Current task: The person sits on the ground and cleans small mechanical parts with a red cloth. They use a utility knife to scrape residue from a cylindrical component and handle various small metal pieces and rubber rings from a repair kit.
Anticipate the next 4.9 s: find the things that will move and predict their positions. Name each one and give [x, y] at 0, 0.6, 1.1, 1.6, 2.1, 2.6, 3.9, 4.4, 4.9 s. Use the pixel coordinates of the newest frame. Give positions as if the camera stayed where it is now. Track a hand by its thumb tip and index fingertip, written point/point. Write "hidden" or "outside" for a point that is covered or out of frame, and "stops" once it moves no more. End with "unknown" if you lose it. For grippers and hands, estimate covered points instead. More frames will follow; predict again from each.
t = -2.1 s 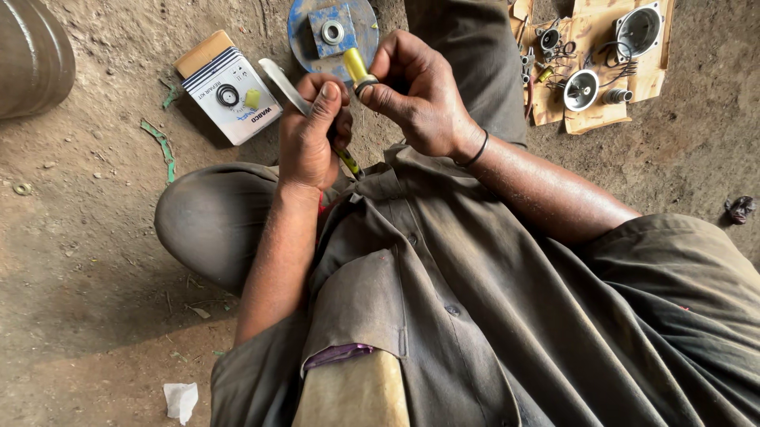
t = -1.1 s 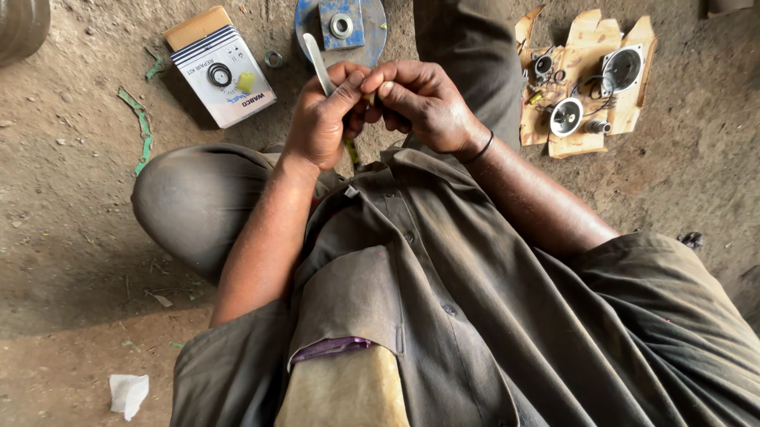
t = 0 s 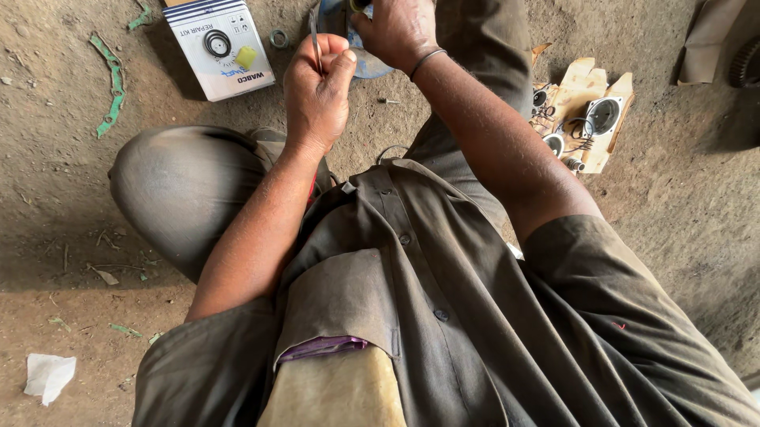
utility knife with yellow handle: [318, 62] [309, 62] [268, 68] [243, 72] [250, 62] hidden hidden [337, 65] [345, 72]
yellow cylindrical valve piece: [360, 6] [380, 5] stops
silver metal washer: [386, 28] [386, 28] [386, 28] [386, 28] [386, 28] [386, 28] [384, 19] [422, 76] [417, 83]
small yellow grease packet: [245, 57] [245, 57] [245, 57] [245, 57] [245, 57] hidden [367, 48] [387, 66] [387, 73]
small coil spring: hidden hidden hidden hidden hidden [379, 124] hidden hidden [419, 92]
left hand: [350, 55]/[346, 53] [341, 54]/[335, 49] [235, 32]/[227, 36] [266, 70]/[240, 59] [259, 74]/[258, 71] outside [362, 61]/[352, 56] [377, 72]/[377, 68] [379, 77]/[375, 81]

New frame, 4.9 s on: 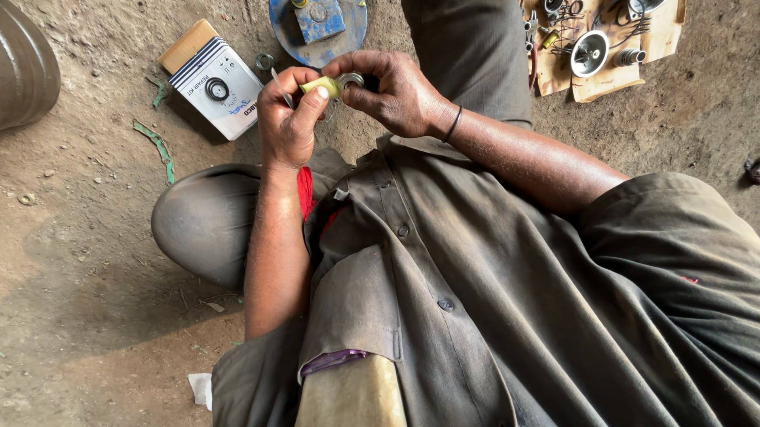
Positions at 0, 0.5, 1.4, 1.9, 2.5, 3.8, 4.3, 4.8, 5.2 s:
utility knife with yellow handle: [289, 100] [290, 98] [291, 98] [290, 99] [295, 129] [280, 106] [341, 152] [324, 163] [325, 160]
silver metal washer: [350, 84] [351, 92] [348, 99] [349, 100] [354, 90] [378, 84] [372, 123] [353, 136] [356, 133]
small yellow grease packet: [319, 88] [318, 86] [317, 88] [315, 88] [300, 78] [293, 46] stops
small coil spring: [370, 83] [371, 87] hidden hidden hidden hidden hidden [415, 131] [408, 153]
left hand: [322, 89]/[323, 92] [322, 87]/[324, 91] [321, 85]/[325, 95] [321, 83]/[323, 92] [300, 78]/[304, 78] [256, 47]/[257, 42] [369, 145]/[357, 88] [348, 144]/[350, 104] [355, 139]/[349, 96]
right hand: [345, 93]/[331, 75] [347, 102]/[330, 78] [344, 106]/[327, 80] [342, 110]/[325, 78] [350, 95]/[335, 70] [373, 93]/[362, 63] [374, 124]/[352, 67] [379, 151]/[371, 84] [380, 161]/[355, 108]

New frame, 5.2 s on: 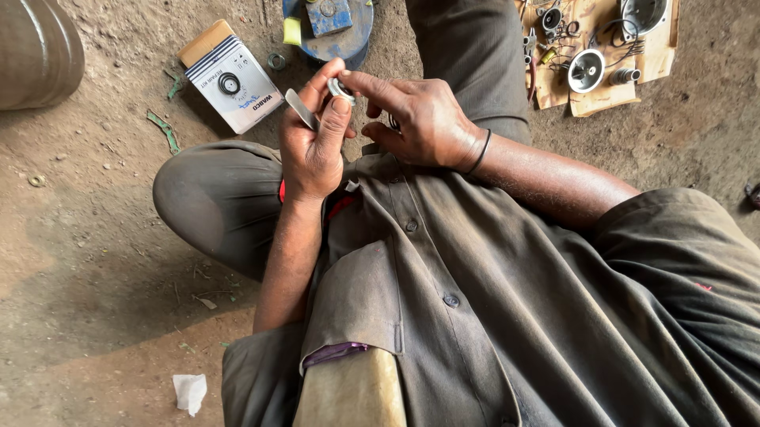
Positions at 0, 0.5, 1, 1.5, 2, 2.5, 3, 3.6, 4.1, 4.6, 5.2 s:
silver metal washer: [341, 91] [337, 99] [341, 98] [342, 94] [334, 82] [358, 98] [351, 96] [356, 101] [343, 97] [345, 101] [341, 96]
small coil spring: [394, 121] [404, 114] [397, 108] [399, 104] [397, 122] hidden hidden hidden hidden hidden hidden
left hand: [342, 102]/[338, 63] [321, 100]/[341, 73] [338, 105]/[344, 68] [350, 115]/[339, 67] [345, 96]/[324, 55] [365, 117]/[349, 68] [366, 113]/[346, 76] [372, 117]/[353, 83] [322, 92]/[357, 101] [325, 93]/[357, 109] [340, 110]/[350, 87]
right hand: [367, 131]/[342, 70] [377, 124]/[359, 85] [369, 131]/[366, 104] [374, 122]/[364, 85] [372, 135]/[351, 93] [367, 85]/[367, 100] [385, 84]/[369, 85] [390, 112]/[361, 106] [378, 134]/[349, 92] [382, 122]/[347, 96] [381, 160]/[343, 106]

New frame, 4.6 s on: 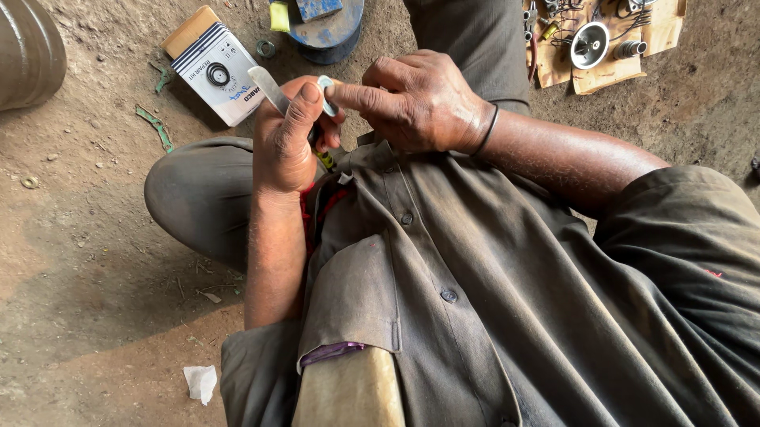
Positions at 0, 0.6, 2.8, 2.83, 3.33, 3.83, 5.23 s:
utility knife with yellow handle: [292, 116] [289, 118] [248, 114] [248, 114] [237, 116] [241, 114] [251, 113]
silver metal washer: [328, 95] [323, 89] [262, 76] [261, 76] [257, 83] [252, 80] [269, 83]
left hand: [305, 88]/[341, 101] [322, 105]/[333, 79] [271, 84]/[263, 64] [271, 84]/[262, 64] [243, 94]/[255, 61] [233, 92]/[256, 61] [245, 92]/[273, 64]
right hand: [369, 114]/[330, 90] [369, 154]/[327, 99] unknown

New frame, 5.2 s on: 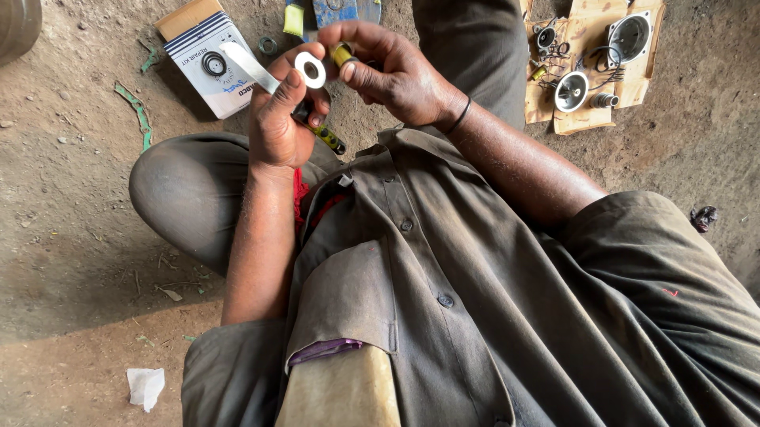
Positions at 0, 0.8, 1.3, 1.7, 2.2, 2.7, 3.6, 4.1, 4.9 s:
utility knife with yellow handle: [285, 96] [288, 95] [290, 99] [270, 101] [320, 88] [323, 96] [320, 114] [305, 112] [307, 114]
yellow cylindrical valve piece: [343, 56] [345, 59] [350, 49] [357, 89] [477, 78] [558, 70] [462, 39] [365, 9] [337, 4]
silver metal washer: [310, 70] [314, 71] [309, 70] [293, 67] [351, 69] [351, 76] [353, 97] [327, 83] [324, 36]
small coil spring: hidden [374, 65] [380, 63] hidden hidden hidden hidden [381, 42] [373, 48]
left hand: [289, 74]/[314, 53] [294, 75]/[319, 54] [294, 74]/[314, 55] [283, 65]/[276, 56] [327, 58]/[333, 66] [329, 65]/[336, 75] [344, 101]/[345, 104] [318, 84]/[321, 91] [321, 82]/[327, 93]
right hand: [348, 74]/[330, 39] [338, 85]/[342, 47] [351, 71]/[364, 61] [355, 104]/[363, 103] [449, 27]/[444, 23] [550, 59]/[546, 60] outside [365, 11]/outside [329, 22]/outside

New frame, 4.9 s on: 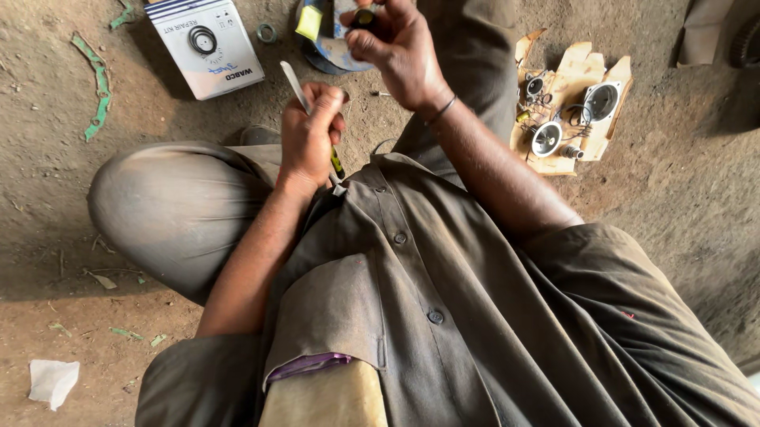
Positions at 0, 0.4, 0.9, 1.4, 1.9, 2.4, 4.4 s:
yellow cylindrical valve piece: [365, 19] [371, 60] [355, 67] [361, 68] [354, 5] hidden hidden
silver metal washer: [348, 47] [353, 18] [353, 18] [353, 18] hidden hidden hidden
small coil spring: [390, 68] [388, 71] [349, 89] [355, 94] [338, 93] [343, 100] hidden
left hand: [334, 90]/[335, 101] [327, 84]/[333, 91] [323, 77]/[339, 92] [334, 86]/[331, 95] [322, 86]/[316, 92] [328, 90]/[322, 102] [317, 86]/[316, 93]
right hand: [353, 34]/[359, 7] [355, 80]/[365, 44] [342, 105]/[347, 74] [347, 112]/[349, 76] [351, 5]/[361, 20] [330, 9]/[339, 3] [346, 12]/[358, 17]

